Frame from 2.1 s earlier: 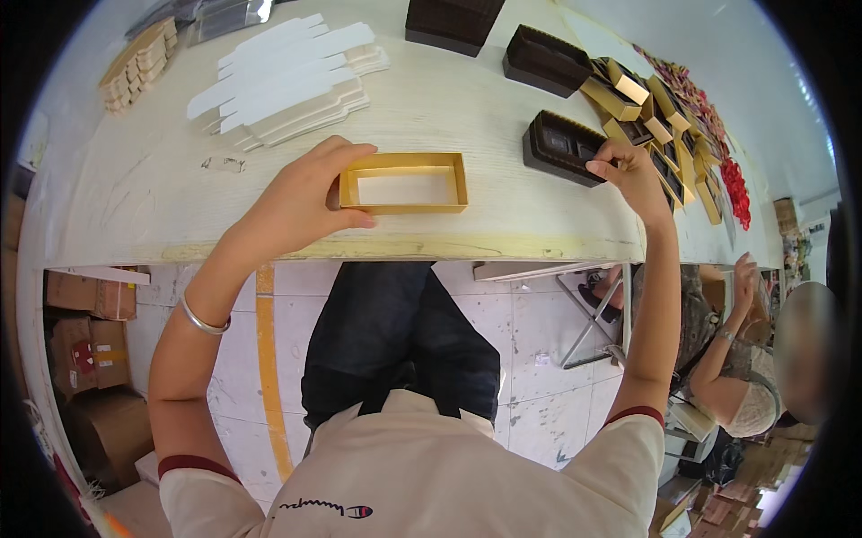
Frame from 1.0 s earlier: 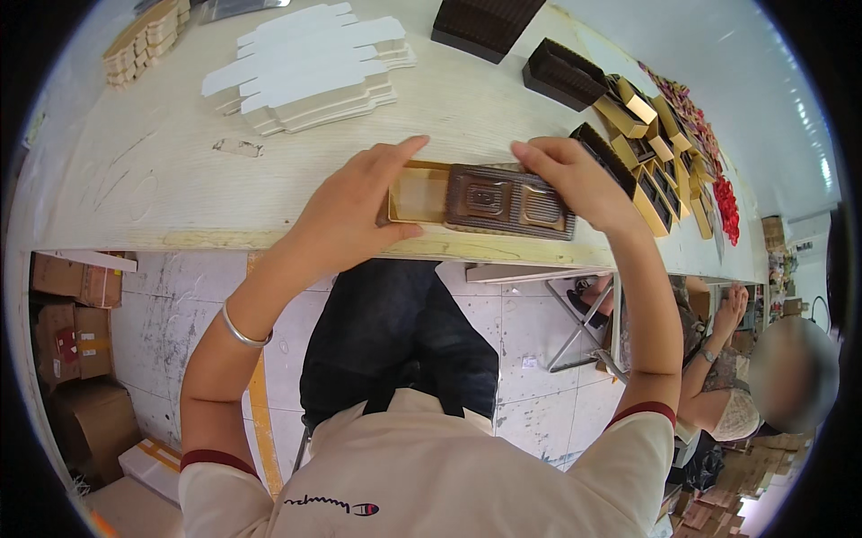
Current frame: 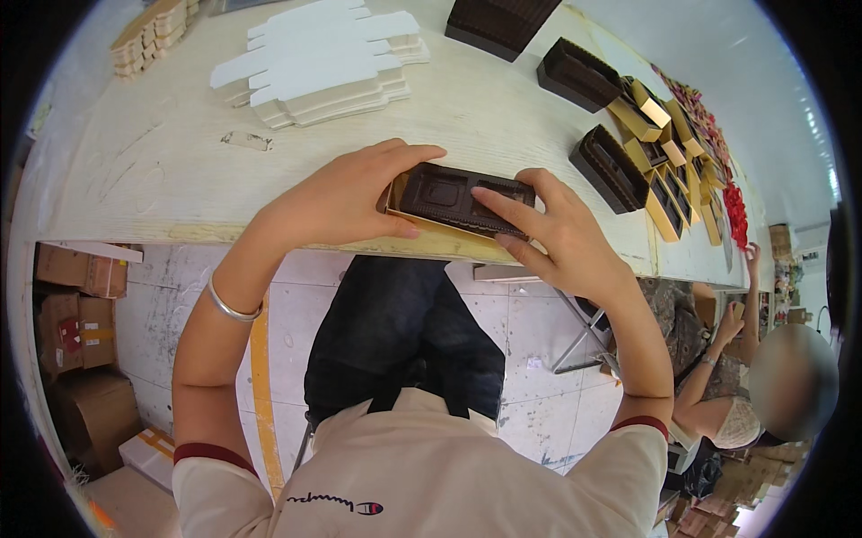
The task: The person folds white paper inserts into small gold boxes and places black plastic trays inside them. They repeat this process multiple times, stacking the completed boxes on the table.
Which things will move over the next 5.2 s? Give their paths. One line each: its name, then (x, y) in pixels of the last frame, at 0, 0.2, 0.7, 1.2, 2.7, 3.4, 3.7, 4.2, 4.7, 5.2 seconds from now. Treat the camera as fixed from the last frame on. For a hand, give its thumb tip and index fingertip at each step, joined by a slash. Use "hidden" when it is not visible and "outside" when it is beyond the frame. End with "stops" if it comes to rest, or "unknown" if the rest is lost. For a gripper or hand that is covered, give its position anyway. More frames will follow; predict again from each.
gold paper box: (451, 222) (446, 222) (438, 215) (420, 210) (676, 177) stops
black plastic tray: (466, 200) (454, 203) (444, 202) (425, 203) (678, 175) stops
gold paper box with white inside: (314, 51) (314, 51) (314, 51) (314, 51) (328, 43) (380, 36) (475, 202) (469, 163) (453, 198) (457, 213)
left hand: (409, 230)/(438, 159) (406, 225)/(442, 157) (441, 234)/(461, 165) (421, 240)/(444, 162) (288, 103)/(283, 86) (315, 85)/(335, 66) (410, 255)/(417, 255) (435, 197)/(436, 179) (440, 243)/(430, 237) (437, 219)/(431, 192)
right hand: (508, 238)/(480, 193) (489, 262)/(471, 196) (487, 249)/(475, 211) (446, 265)/(450, 218) (611, 199)/(614, 173) (589, 200)/(594, 178) (586, 195)/(593, 170) (484, 231)/(492, 206) (478, 252)/(479, 240) (463, 277)/(457, 212)

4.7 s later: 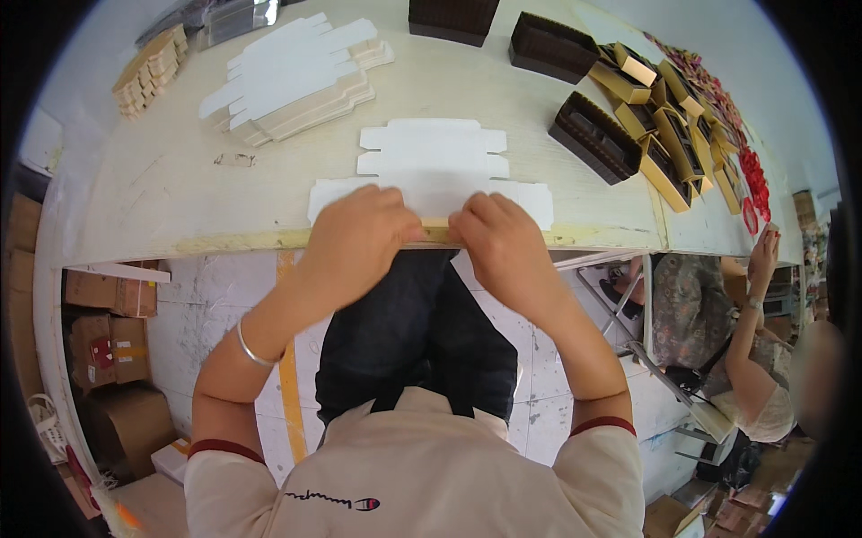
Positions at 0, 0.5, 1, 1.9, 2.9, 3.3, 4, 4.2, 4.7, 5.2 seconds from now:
gold paper box with white inside: (431, 188) (435, 202) (414, 219) (428, 203) (430, 190) (426, 172) (436, 175) (429, 163) (415, 197) (413, 180)
left hand: (416, 233)/(407, 228) (408, 209)/(402, 184) (409, 189)/(412, 190) (422, 237)/(406, 218) (440, 244)/(418, 235) (428, 216)/(426, 197) (410, 244)/(405, 227) (399, 217)/(396, 196) (382, 260)/(389, 230) (415, 240)/(418, 229)
right hand: (458, 239)/(458, 227) (432, 264)/(420, 198) (448, 233)/(450, 217) (494, 232)/(486, 193) (464, 282)/(449, 236) (443, 238)/(447, 214) (455, 233)/(444, 213) (486, 196)/(486, 186) (470, 256)/(443, 227) (444, 249)/(439, 225)

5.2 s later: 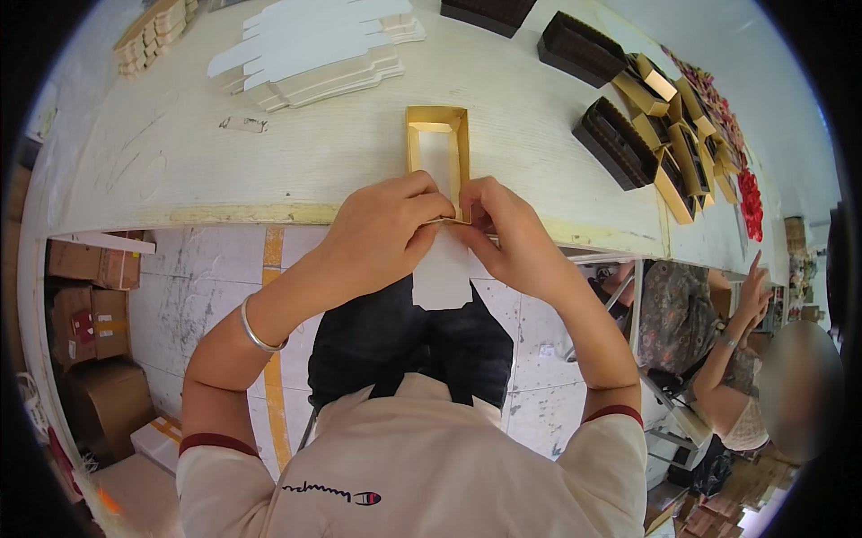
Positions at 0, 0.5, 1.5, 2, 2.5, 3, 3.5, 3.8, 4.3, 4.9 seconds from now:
gold paper box with white inside: (438, 164) (434, 166) (432, 149) (423, 157) (444, 163) (464, 173) (471, 210) (463, 209) (439, 198) (444, 198)
black plastic tray: (618, 140) (618, 140) (618, 140) (618, 140) (611, 139) (658, 94) (479, 186) (469, 181) (458, 186) (454, 177)
left hand: (434, 226)/(438, 215) (427, 223)/(440, 189) (429, 207)/(433, 184) (415, 109)/(421, 107) (400, 161)/(429, 100) (402, 208)/(431, 137) (436, 215)/(459, 137) (424, 214)/(451, 138) (441, 233)/(471, 133) (434, 224)/(471, 150)
right hand: (462, 237)/(461, 213) (456, 227)/(460, 207) (458, 213)/(445, 201) (446, 218)/(447, 213) (621, 169)/(623, 160) (671, 128)/(664, 125) (495, 132)/(499, 134) (515, 236)/(505, 175) (499, 232)/(490, 197) (502, 228)/(489, 193)

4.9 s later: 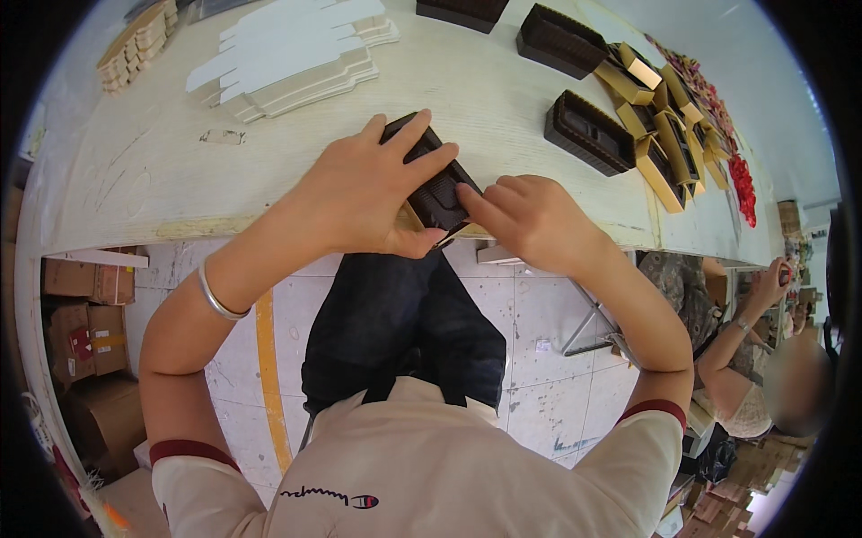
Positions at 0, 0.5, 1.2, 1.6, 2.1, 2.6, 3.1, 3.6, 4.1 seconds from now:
gold paper box with white inside: (420, 202) (415, 199) (676, 127) (659, 124) (701, 139) stops
black plastic tray: (431, 179) (426, 187) (676, 122) (656, 121) (697, 140) stops
gold paper box with white inside: (283, 44) (283, 44) (283, 44) (289, 41) (285, 33) (439, 147) (425, 168) (427, 157) (402, 209)
left hand: (414, 227)/(448, 151) (406, 232)/(437, 140) (255, 113)/(250, 73) (247, 108)/(239, 81) (259, 73)/(255, 71) (341, 202)/(351, 191) (406, 212)/(413, 194) (409, 175)/(406, 160) (378, 173)/(390, 152)
right hand: (482, 227)/(468, 193) (427, 268)/(447, 192) (670, 151)/(690, 136) (660, 148)/(678, 132) (702, 137)/(719, 133) (586, 222)/(613, 192) (456, 243)/(452, 212) (455, 189)/(450, 179) (462, 281)/(454, 250)

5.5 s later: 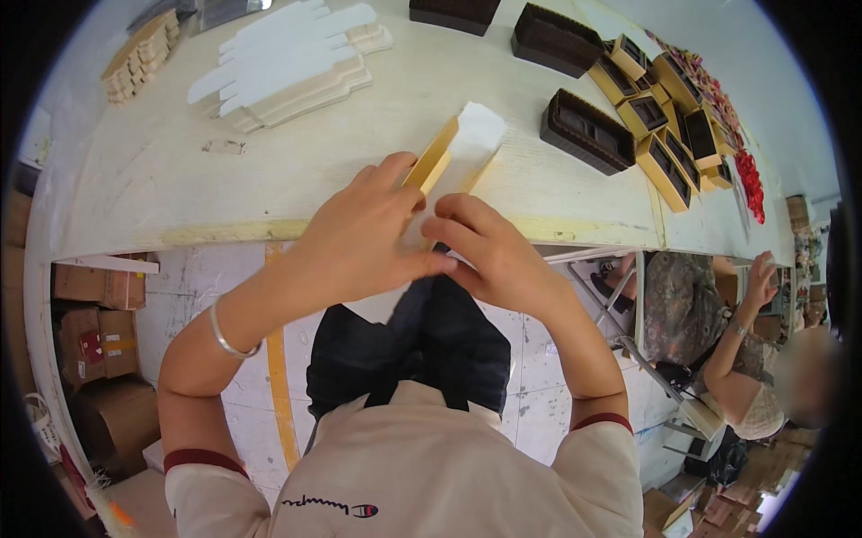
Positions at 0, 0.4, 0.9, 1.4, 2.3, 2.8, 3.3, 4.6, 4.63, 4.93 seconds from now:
gold paper box with white inside: (428, 208) (429, 201) (429, 185) (423, 166) (436, 168) (408, 204) (410, 199) (396, 162) (396, 160) (391, 165)
left hand: (424, 259)/(414, 212) (407, 273)/(421, 224) (427, 254)/(409, 245) (425, 233)/(424, 198) (404, 203)/(402, 194) (360, 213)/(381, 202) (373, 283)/(390, 245) (407, 223)/(398, 202) (408, 227)/(399, 210) (403, 234)/(390, 208)
right hand: (437, 270)/(435, 238) (432, 268)/(446, 246) (456, 267)/(443, 230) (441, 231)/(451, 200) (463, 212)/(471, 204) (461, 248)/(437, 204) (425, 272)/(435, 236) (416, 228)/(417, 211) (418, 231)/(419, 216) (431, 229)/(422, 222)

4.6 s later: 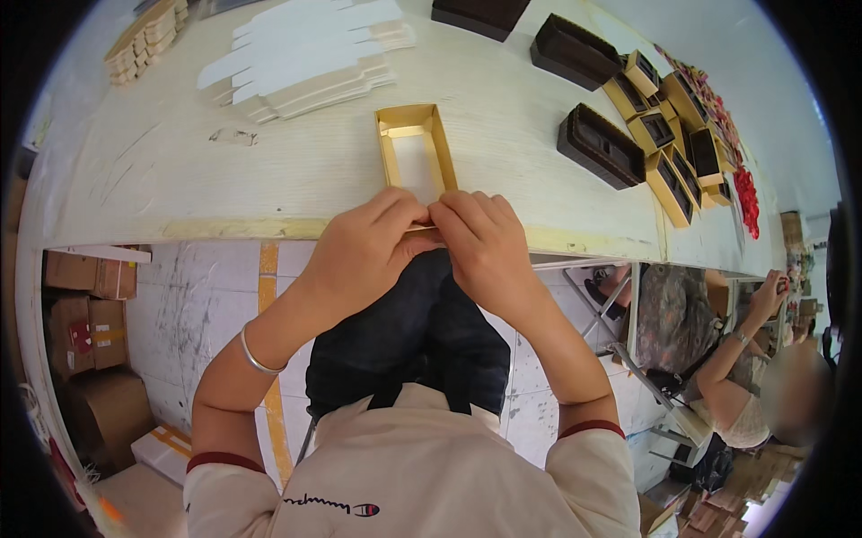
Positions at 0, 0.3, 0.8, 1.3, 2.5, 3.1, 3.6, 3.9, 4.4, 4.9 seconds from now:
gold paper box with white inside: (418, 163) (411, 167) (416, 169) (422, 159) (416, 168) (442, 168) (470, 189) (486, 219) (485, 202) (479, 195)
black plastic tray: (603, 143) (603, 143) (603, 143) (603, 143) (603, 143) (603, 125) (529, 205) (492, 200) (493, 188) (486, 186)
left hand: (426, 231)/(418, 214) (421, 238)/(407, 211) (401, 122)/(410, 124) (378, 144)/(407, 118) (386, 191)/(399, 103) (418, 200)/(406, 124) (450, 221)/(448, 142) (457, 229)/(471, 161) (459, 238)/(486, 142) (465, 243)/(519, 171)
right hand: (434, 236)/(438, 221) (447, 234)/(439, 227) (438, 245)/(449, 222) (435, 219)/(447, 211) (595, 181)/(602, 153) (616, 149)/(623, 147) (535, 158)/(541, 180) (525, 178)/(537, 143) (530, 245)/(522, 202) (533, 243)/(514, 214)

